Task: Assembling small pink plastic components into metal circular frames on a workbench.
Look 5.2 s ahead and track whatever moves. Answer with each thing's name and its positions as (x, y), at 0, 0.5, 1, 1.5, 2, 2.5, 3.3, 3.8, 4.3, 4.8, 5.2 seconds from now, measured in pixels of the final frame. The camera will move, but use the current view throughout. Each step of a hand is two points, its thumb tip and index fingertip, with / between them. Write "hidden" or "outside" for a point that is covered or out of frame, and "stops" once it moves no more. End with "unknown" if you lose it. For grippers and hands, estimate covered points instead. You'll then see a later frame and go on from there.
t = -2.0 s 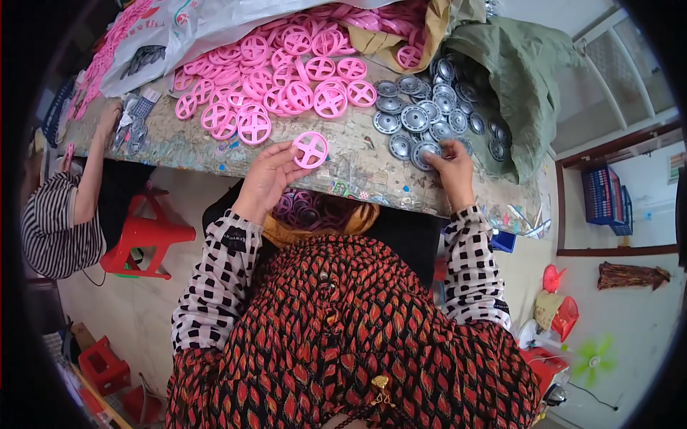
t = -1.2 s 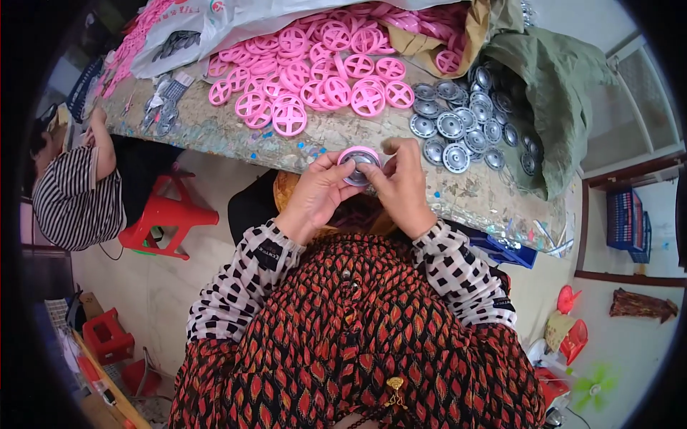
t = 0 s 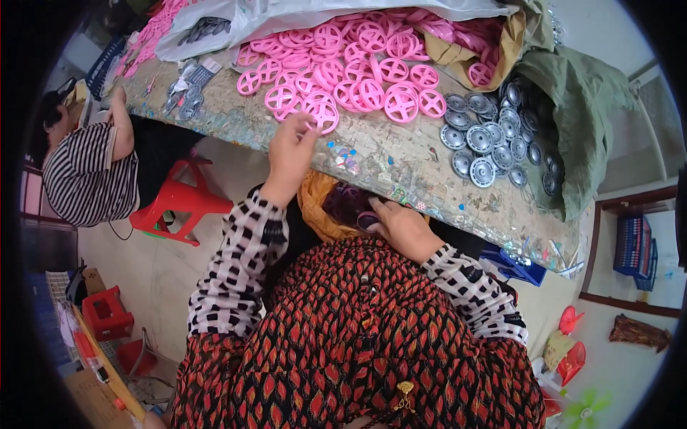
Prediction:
pink plastic wheel: (321, 117) (319, 132) (392, 168) (380, 178) hidden hidden hidden hidden hidden hidden hidden
silver hubcap disc: (464, 163) (474, 169) (393, 169) (378, 179) hidden hidden hidden hidden hidden hidden hidden
pink plastic wheel: (370, 94) (370, 94) (370, 94) (370, 94) (370, 94) (367, 92) (391, 152) (392, 163) (385, 178) (369, 178) (360, 215)
silver hubcap disc: (453, 136) (453, 136) (453, 136) (453, 136) (453, 136) (457, 165) (389, 157) (389, 167) (383, 180) (368, 182) (360, 217)
left hand: (321, 133)/(314, 124) (320, 129)/(312, 117) (374, 157)/(382, 154) (376, 171)/(379, 162) (343, 172)/(347, 163) (353, 104)/(357, 97) (374, 150)/(378, 145) (376, 157)/(383, 152) (378, 169)/(383, 162) (353, 176)/(365, 169) (340, 187)/(341, 168)
right hand: (377, 223)/(374, 204) (474, 181)/(484, 167) (410, 165)/(409, 152) (386, 184)/(390, 166) (398, 191)/(403, 180) (451, 172)/(456, 168) (393, 166)/(405, 135) (389, 171)/(392, 155) (391, 176)/(390, 166) (371, 188)/(374, 168) (362, 216)/(362, 197)

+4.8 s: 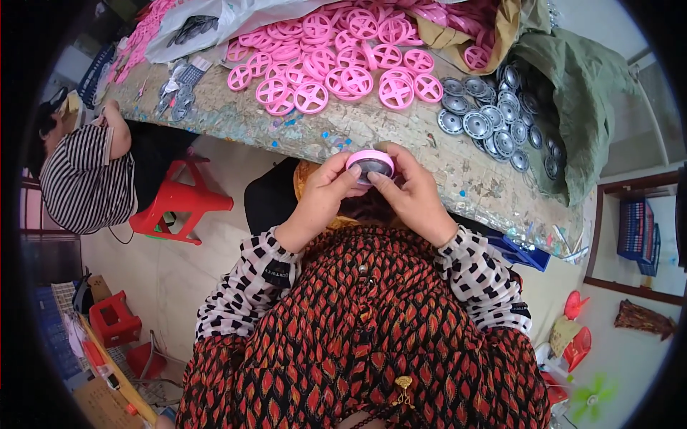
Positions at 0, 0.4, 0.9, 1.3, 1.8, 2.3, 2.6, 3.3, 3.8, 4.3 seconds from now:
pink plastic wheel: (370, 166) (362, 205) hidden hidden hidden hidden hidden hidden hidden hidden
silver hubcap disc: (370, 171) (362, 207) hidden hidden hidden hidden hidden hidden hidden hidden
pink plastic wheel: (310, 98) (310, 98) (312, 97) (345, 124) (371, 130) (374, 145) (375, 156) hidden hidden hidden
silver hubcap disc: (453, 87) (453, 87) (453, 87) (456, 93) (371, 135) (373, 148) (374, 158) hidden hidden hidden
pink plastic wheel: (396, 92) (396, 92) (396, 92) (396, 92) (396, 92) (396, 92) (396, 92) (398, 92) (378, 154) (386, 147)
silver hubcap disc: hidden hidden hidden hidden hidden hidden hidden (476, 86) (477, 86) (429, 122)
left hand: (354, 165)/(366, 158) (341, 176)/(342, 157) (309, 116)/(310, 109) (324, 130)/(325, 127) (346, 126)/(354, 122) (359, 138)/(366, 133) (362, 147)/(370, 142) (333, 167)/(338, 159) (355, 155)/(359, 145) (365, 149)/(370, 142)
right hand: (373, 177)/(376, 157) (365, 205)/(364, 186) (406, 164)/(403, 154) (454, 87)/(459, 85) (381, 139)/(389, 122) (375, 151)/(383, 130) (377, 157)/(378, 145) (399, 118)/(396, 106) (452, 102)/(461, 92) (431, 135)/(436, 100)

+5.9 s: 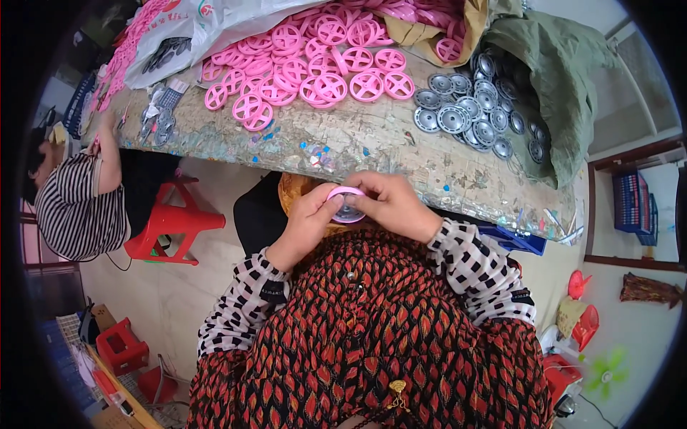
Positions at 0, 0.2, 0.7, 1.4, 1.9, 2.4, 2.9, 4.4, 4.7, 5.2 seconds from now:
pink plastic wheel: (330, 88) (330, 88) (335, 87) (340, 158) (344, 159) (344, 178) hidden hidden hidden hidden
silver hubcap disc: (427, 100) (427, 100) (427, 100) (430, 97) (344, 161) (344, 180) hidden hidden hidden hidden
pink plastic wheel: hidden hidden hidden (324, 93) (324, 93) (324, 93) (317, 92) (350, 167) (351, 168) (348, 203)
silver hubcap disc: (453, 119) (453, 119) (453, 119) (453, 119) (453, 119) (453, 119) (453, 119) (355, 168) (351, 170) hidden
left hand: (340, 198)/(348, 188) (328, 214)/(328, 198) (303, 202)/(307, 192) (319, 163)/(326, 155) (339, 158)/(341, 146) (338, 176)/(335, 165) (298, 200)/(299, 192) (339, 158)/(348, 149) (339, 161)/(349, 150) (322, 161)/(320, 149)
right hand: (352, 201)/(347, 193) (347, 208)/(344, 195) (340, 104)/(341, 94) (430, 103)/(430, 95) (355, 154)/(354, 137) (350, 178)/(349, 166) (326, 112)/(322, 103) (359, 168)/(364, 141) (358, 174)/(359, 150) (367, 186)/(368, 168)

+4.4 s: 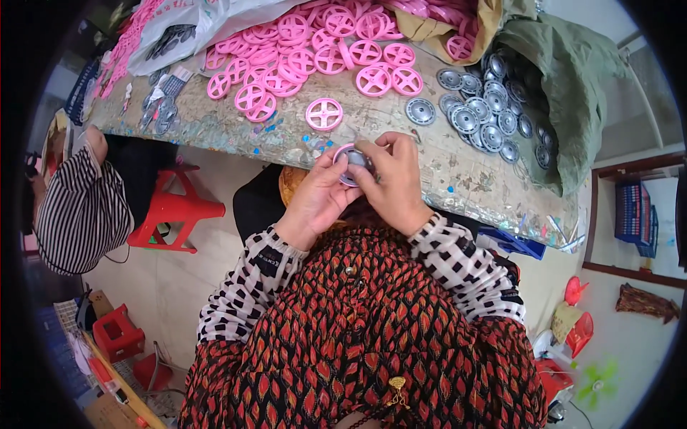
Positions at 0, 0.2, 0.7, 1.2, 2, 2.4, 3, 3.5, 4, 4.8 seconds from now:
pink plastic wheel: (351, 164) (352, 166) (347, 201) hidden hidden hidden hidden hidden hidden hidden
pink plastic wheel: (323, 114) (323, 114) (323, 114) (326, 114) (358, 156) (342, 183) hidden hidden hidden hidden
silver hubcap disc: (420, 110) (420, 110) (420, 110) (417, 115) (355, 160) (340, 186) hidden hidden hidden hidden
pink plastic wheel: (374, 80) (374, 80) (374, 80) (374, 80) (374, 80) (374, 80) (348, 163) (364, 150) (354, 159) (351, 166)
silver hubcap disc: (464, 119) (464, 119) (464, 119) (464, 119) (464, 119) (464, 119) (464, 119) (454, 118) (354, 162) (348, 170)
left hand: (340, 155)/(350, 145) (340, 158)/(350, 147) (322, 156)/(321, 144) (327, 127)/(327, 123) (344, 146)/(348, 141) (337, 177)/(338, 166) (339, 175)/(340, 155) (341, 149)/(341, 146) (343, 149)/(347, 143) (338, 159)/(342, 146)
right hand: (360, 166)/(366, 138) (358, 172)/(361, 147) (368, 184)/(370, 165) (412, 121)/(419, 105) (354, 155)/(357, 144) (361, 157)/(362, 147) (361, 172)/(357, 163) (456, 120)/(467, 110) (366, 155)/(378, 137) (365, 164)/(363, 152)

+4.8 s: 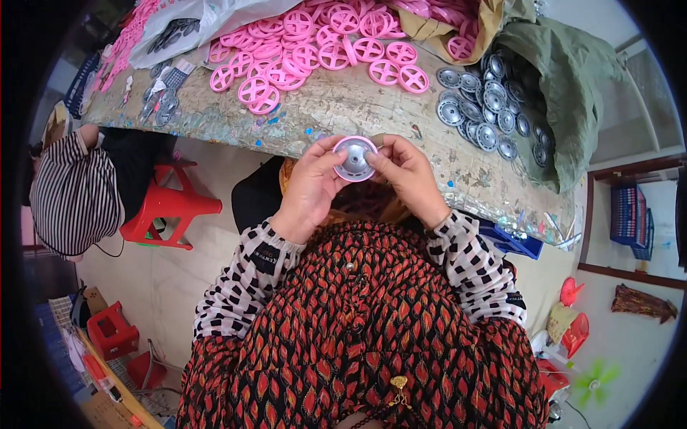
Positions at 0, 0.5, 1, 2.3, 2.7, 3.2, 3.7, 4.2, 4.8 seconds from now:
pink plastic wheel: (354, 159) (346, 201) hidden hidden hidden hidden hidden hidden hidden
pink plastic wheel: hidden hidden hidden (328, 70) (346, 134) (353, 145) (355, 151) (350, 152) (356, 148)
silver hubcap disc: (449, 77) (449, 77) (449, 77) (427, 85) (349, 135) (357, 146) (357, 152) (350, 154) (356, 151)
pink plastic wheel: (413, 78) (413, 78) (402, 77) (398, 109) stops
pink plastic wheel: (383, 72) (383, 72) (372, 72) (359, 108) stops
pink plastic wheel: (400, 54) (400, 54) (390, 51) (372, 85) stops
left hand: (343, 151)/(346, 139) (318, 191)/(317, 175) (278, 121)/(271, 104) (324, 89)/(324, 85) (326, 118)/(331, 111) (337, 138)/(345, 134) (342, 145)/(353, 135) (332, 141)/(350, 134) (342, 147)/(350, 135)
right hand: (369, 156)/(367, 145) (359, 163)/(364, 146) (347, 71)/(368, 50) (441, 81)/(443, 75) (366, 117)/(364, 105) (370, 131)/(365, 118) (377, 143)/(367, 126) (367, 146)/(359, 125) (367, 156)/(374, 123)

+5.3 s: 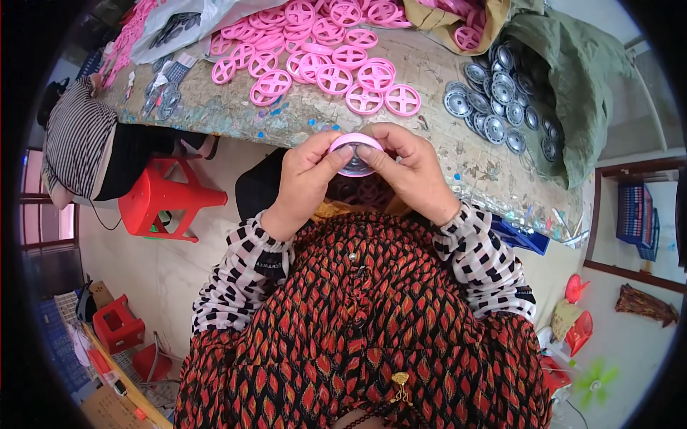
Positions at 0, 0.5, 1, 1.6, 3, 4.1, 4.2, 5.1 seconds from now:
pink plastic wheel: (355, 153) (344, 187) hidden hidden hidden hidden hidden hidden
pink plastic wheel: (403, 101) (403, 101) (367, 148) (365, 134) hidden hidden hidden hidden
silver hubcap disc: (457, 104) (457, 104) (457, 104) (393, 108) hidden hidden hidden hidden
pink plastic wheel: (364, 99) (364, 99) (364, 99) (364, 99) (356, 147) (348, 159) (343, 166) (352, 175)
silver hubcap disc: hidden hidden hidden hidden (451, 95) (349, 161) (344, 167) (352, 177)
left hand: (348, 149)/(355, 141) (345, 188)/(336, 170) (351, 141)/(358, 136) (347, 134)/(351, 127) (345, 147)/(348, 140) (339, 153)/(345, 147) (335, 157)/(342, 151) (348, 166)/(348, 158)
right hand: (364, 151)/(361, 138) (391, 138)/(392, 126) (402, 150)/(392, 135) (398, 101)/(402, 92) (444, 112)/(445, 97) (356, 156)/(355, 140) (353, 162)/(350, 144) (360, 175)/(357, 159)

